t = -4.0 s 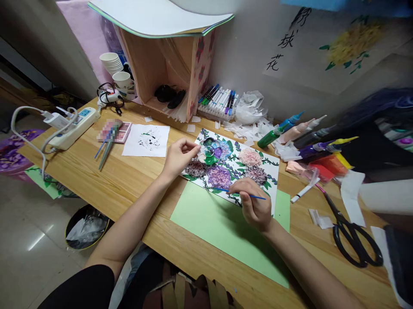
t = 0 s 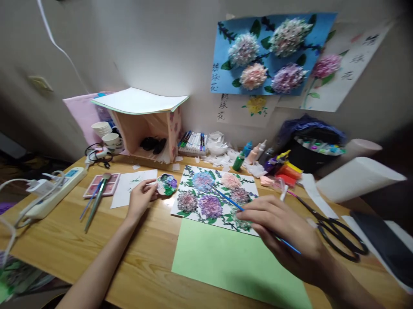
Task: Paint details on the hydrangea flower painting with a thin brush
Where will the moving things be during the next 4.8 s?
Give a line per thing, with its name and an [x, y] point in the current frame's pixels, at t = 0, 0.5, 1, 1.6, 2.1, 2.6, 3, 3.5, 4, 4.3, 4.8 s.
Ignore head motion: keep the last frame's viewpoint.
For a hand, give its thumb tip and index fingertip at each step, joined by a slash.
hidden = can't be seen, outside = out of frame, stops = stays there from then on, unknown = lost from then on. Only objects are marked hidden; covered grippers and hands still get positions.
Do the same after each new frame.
thin blue paintbrush: [250, 215] [177, 187] [176, 187] [151, 179] [151, 177] [151, 169] [155, 167] [176, 173] [179, 175] [179, 175] [222, 162]
left hand: [159, 184]/[156, 180] [149, 183]/[150, 178] [149, 184]/[150, 180] [131, 185]/[136, 183] [121, 193]/[132, 188] [120, 195]/[132, 187] [121, 189]/[130, 183] [154, 186]/[155, 186] [159, 183]/[158, 185] [157, 184]/[158, 186] [159, 179]/[160, 181]
right hand: [256, 234]/[240, 224] [181, 188]/[174, 188] [180, 189]/[174, 189] [153, 181]/[148, 181] [157, 173]/[154, 178] [151, 164]/[150, 171] [154, 159]/[155, 167] [173, 168]/[177, 177] [176, 169]/[178, 179] [175, 171]/[177, 181] [219, 159]/[215, 166]

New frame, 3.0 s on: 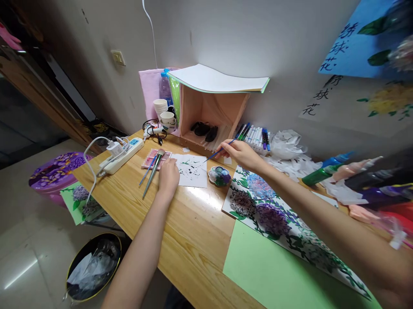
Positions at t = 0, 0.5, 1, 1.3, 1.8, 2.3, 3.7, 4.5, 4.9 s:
thin blue paintbrush: [218, 152] [243, 165] [247, 169] [246, 169] [339, 170] [349, 202] [334, 198] [357, 202] [205, 173]
left hand: [174, 165]/[181, 162] [208, 172]/[206, 173] [211, 170]/[208, 172] [209, 171]/[208, 173] [217, 166]/[216, 169] [276, 234]/[270, 247] [264, 219]/[260, 232] [270, 222]/[263, 236] [206, 192]/[206, 209]
right hand: [221, 143]/[217, 152] [244, 159]/[242, 171] [249, 161]/[244, 173] [246, 164]/[242, 175] [340, 165]/[321, 172] [366, 201]/[347, 202] [341, 195]/[327, 198] [365, 203]/[346, 202] [213, 194]/[208, 193]

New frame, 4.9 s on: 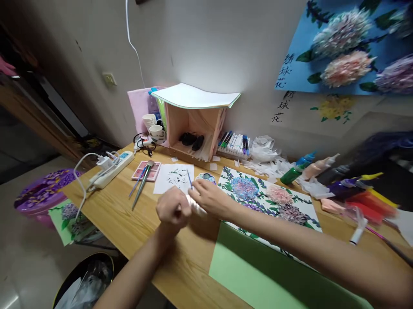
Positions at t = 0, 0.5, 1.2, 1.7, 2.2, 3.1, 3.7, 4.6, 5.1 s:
thin blue paintbrush: [190, 180] [185, 182] [180, 185] stops
purple paint bottle: [344, 186] [344, 186] [353, 181] [276, 156] [215, 160] [214, 166] [215, 167] [223, 162] [302, 165]
left hand: [184, 197]/[186, 213] [190, 172]/[188, 189] [306, 175]/[290, 191] [263, 147]/[267, 170] [224, 167]/[216, 160] [222, 171]/[218, 166] [221, 170]/[219, 162] [216, 162]/[219, 156] [300, 166]/[292, 164]
right hand: [196, 199]/[192, 199] [263, 162]/[256, 158] [345, 179]/[346, 178] [282, 170]/[275, 166] [213, 174]/[216, 165] [212, 174]/[211, 168] [214, 172]/[210, 167] [217, 167]/[217, 161] [308, 169]/[300, 165]

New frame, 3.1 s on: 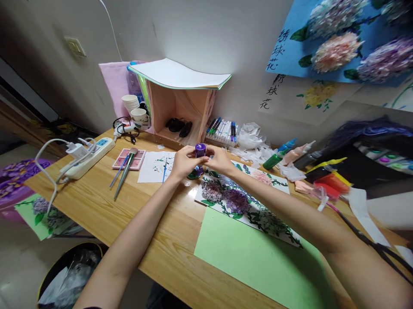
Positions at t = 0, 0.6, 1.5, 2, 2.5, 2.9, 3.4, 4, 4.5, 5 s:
purple paint bottle: [201, 154] [202, 154] [209, 149] [283, 151] [340, 167] [321, 168] [314, 168] [313, 173] stops
white paint bottle: hidden hidden hidden hidden hidden hidden hidden hidden [318, 137] [282, 137]
left hand: [208, 158]/[204, 153] [208, 157]/[206, 149] [203, 149]/[206, 143] [282, 152]/[274, 150] [362, 176]/[345, 164] [330, 172]/[318, 165] [332, 175]/[322, 172] [317, 173]/[313, 176] [298, 161]/[295, 166] [278, 150]/[272, 146]
right hand: [198, 161]/[198, 156] [200, 159]/[197, 155] [204, 154]/[204, 148] [288, 154]/[281, 151] [328, 175]/[326, 170] [311, 171]/[317, 165] [306, 173]/[316, 172] [301, 139]/[301, 134] [321, 141]/[315, 136] [300, 140]/[292, 135]

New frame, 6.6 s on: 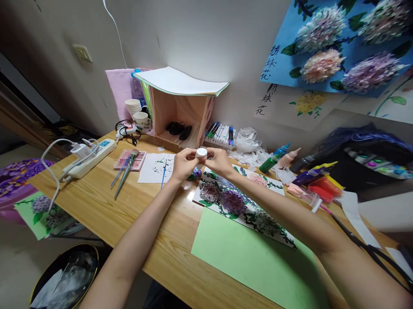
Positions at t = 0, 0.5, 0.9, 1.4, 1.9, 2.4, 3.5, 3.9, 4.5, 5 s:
white paint bottle: [201, 155] [201, 155] [201, 155] [201, 155] [201, 155] [204, 154] [250, 143] [338, 134] [357, 135] [317, 144]
left hand: [207, 158]/[203, 155] [205, 158]/[202, 155] [206, 157]/[202, 156] [205, 157]/[202, 156] [204, 157]/[201, 156] [208, 157]/[205, 152] [265, 145]/[254, 147] [361, 140]/[333, 148] [378, 133]/[345, 135] [317, 148]/[313, 142]
right hand: [198, 160]/[201, 161] [197, 159]/[200, 160] [197, 159]/[200, 160] [197, 159]/[199, 160] [197, 159]/[200, 160] [200, 159]/[204, 158] [252, 156]/[240, 152] [330, 147]/[310, 149] [374, 153]/[374, 145] outside

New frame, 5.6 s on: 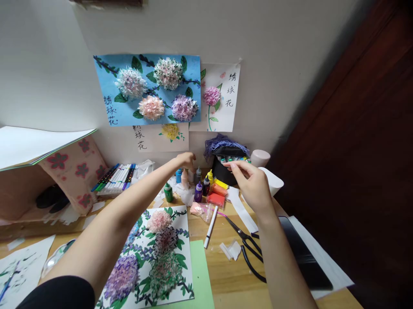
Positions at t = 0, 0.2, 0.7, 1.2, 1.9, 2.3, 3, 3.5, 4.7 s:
thin blue paintbrush: [7, 286] [7, 286] [7, 286] outside [75, 253] [116, 239] [130, 240] [123, 250] [126, 246]
small flower-shaped paint palette: [57, 256] [57, 256] [57, 256] [57, 256] [57, 256] [55, 267] [86, 244] [86, 245] [88, 247]
left hand: [194, 174]/[197, 162] [188, 169]/[190, 154] outside outside [40, 270]/[42, 272] [45, 262]/[46, 264] [78, 233]/[77, 240] [79, 234]/[78, 237] [85, 235]/[82, 241]
right hand: [232, 164]/[225, 165] [228, 167]/[221, 168] [108, 285]/[96, 288] outside [32, 290]/[32, 285] [82, 263]/[77, 251] [93, 261]/[96, 265] [79, 278]/[86, 275] [87, 269]/[94, 271]

